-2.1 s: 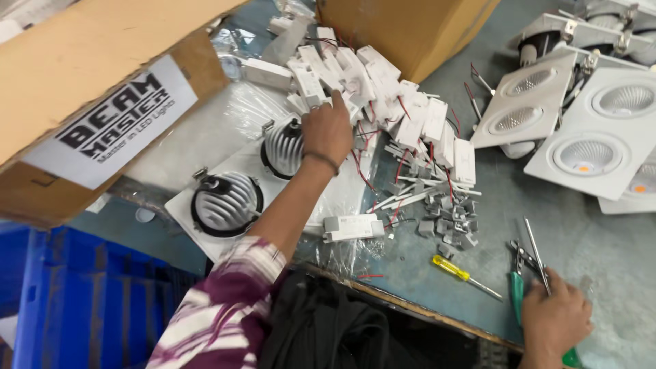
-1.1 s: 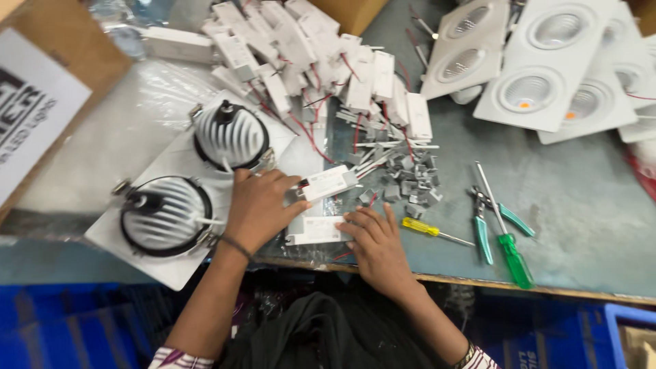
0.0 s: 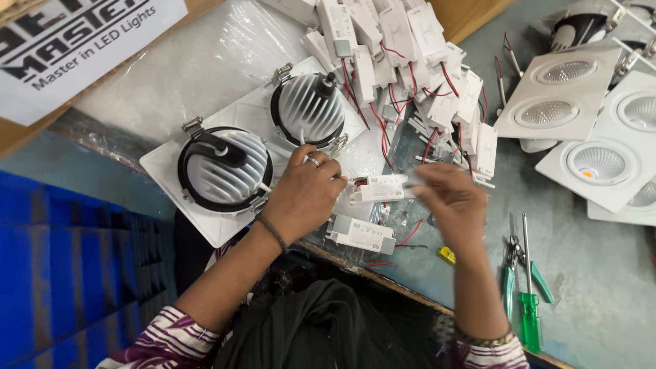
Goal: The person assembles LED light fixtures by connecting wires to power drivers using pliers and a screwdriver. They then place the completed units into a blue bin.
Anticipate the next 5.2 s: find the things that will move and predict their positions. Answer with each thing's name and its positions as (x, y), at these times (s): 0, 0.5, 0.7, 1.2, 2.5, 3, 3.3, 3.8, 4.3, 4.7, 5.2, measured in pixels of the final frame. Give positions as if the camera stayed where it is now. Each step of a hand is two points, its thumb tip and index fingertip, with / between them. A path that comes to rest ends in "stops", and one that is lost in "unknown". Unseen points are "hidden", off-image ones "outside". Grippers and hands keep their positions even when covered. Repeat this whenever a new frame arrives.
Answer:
white LED driver box: (381, 189) (382, 184) (379, 184) (376, 191) (371, 197) (391, 201) (396, 200) (404, 209) (403, 203) (403, 202) (414, 205)
green-handled screwdriver: (529, 289) (529, 289) (529, 289) (529, 289) (516, 283) (524, 281) (584, 286) (512, 192) (495, 184) (515, 219) (580, 210)
small grey plastic cap: (412, 179) (363, 181) (359, 182) (357, 185) (351, 190) (373, 189) (380, 190) (392, 200) stops
left hand: (331, 189)/(339, 188) (343, 187)/(343, 186) (343, 188)/(347, 182) (345, 204)/(359, 182) (334, 212)/(326, 182) (364, 206)/(362, 181) (372, 208)/(367, 184) (384, 221)/(381, 199) (379, 216)/(373, 197) (380, 215)/(375, 195) (398, 218)/(399, 181)
right hand: (415, 187)/(420, 169) (376, 191)/(375, 173) (376, 190)/(373, 176) (368, 216)/(368, 195) (483, 283)/(497, 284) (521, 287)/(526, 288) (595, 284)/(587, 279) (508, 187)/(468, 207) (482, 165)/(456, 184) (452, 193)/(469, 189) (549, 213)/(531, 219)

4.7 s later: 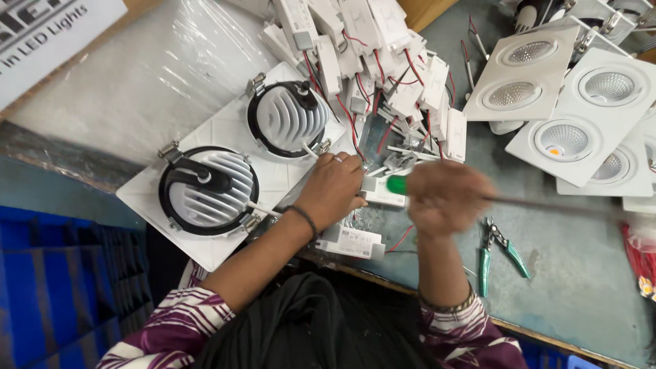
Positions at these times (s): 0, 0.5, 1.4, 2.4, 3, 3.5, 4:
white LED driver box: (384, 191) (393, 194) (384, 191) (382, 209) stops
green-handled screwdriver: (492, 199) (554, 183) (522, 272) (522, 272) (523, 267) (552, 211) (537, 161)
small grey plastic cap: (368, 184) (369, 189) (372, 196) (363, 198) stops
left hand: (363, 205)/(356, 186) (379, 207)/(377, 170) (241, 135)/(205, 124) (355, 241)/(352, 201) (357, 241)/(339, 187) (364, 237)/(344, 184) (363, 234)/(345, 183)
right hand: (431, 177)/(447, 172) (526, 189)/(510, 196) (378, 207)/(383, 180) (470, 210)/(493, 186) (523, 263)/(539, 270) (581, 217)/(508, 226) (516, 150)/(501, 173)

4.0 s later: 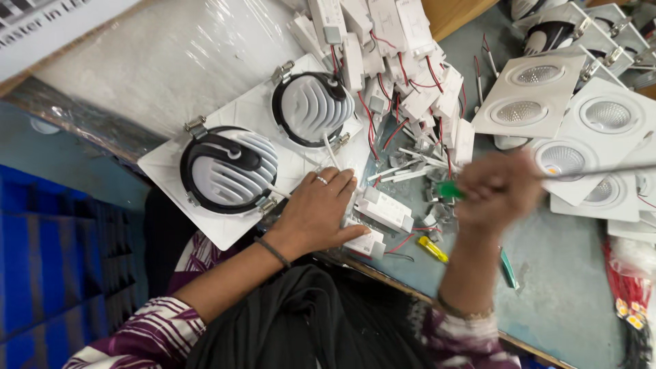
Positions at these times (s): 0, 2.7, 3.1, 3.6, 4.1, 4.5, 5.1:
white twin downlight fixture: (265, 145) hidden outside outside outside outside outside
white LED driver box: (385, 210) outside outside (9, 322) (30, 310) (41, 304) hidden
white LED driver box: (361, 240) outside outside outside outside (6, 359) hidden
right hand: (519, 167)/(501, 187) outside outside outside unknown

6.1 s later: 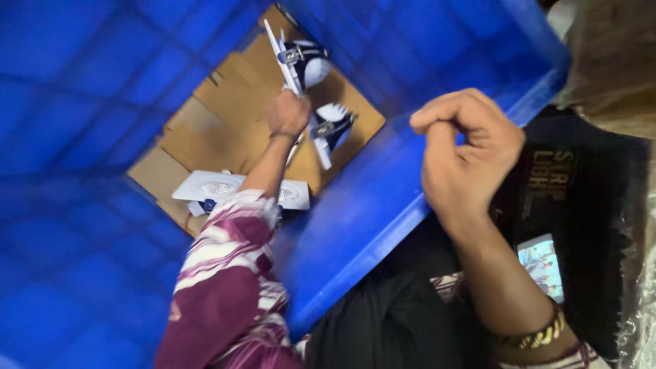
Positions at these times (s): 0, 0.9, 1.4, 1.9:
white LED driver box: (292, 176) outside outside (468, 298)
white LED driver box: (302, 107) (461, 180) (584, 120) outside
right hand: (441, 117)/(422, 123) (293, 246)/(394, 112) (277, 249)/(376, 169) (389, 157)/(410, 113)

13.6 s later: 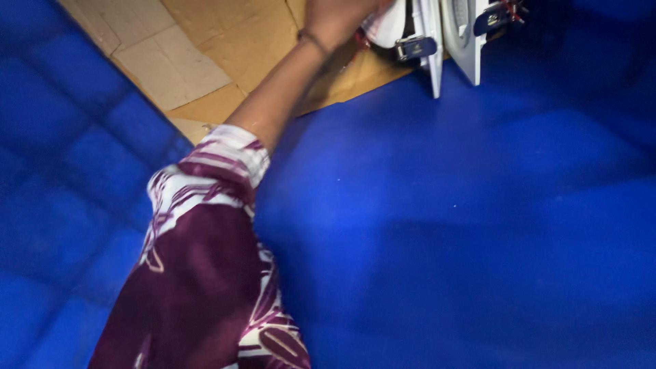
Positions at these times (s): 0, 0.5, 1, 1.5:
white twin downlight fixture: (412, 26) (414, 32) outside outside
left hand: outside/(373, 2) outside outside outside

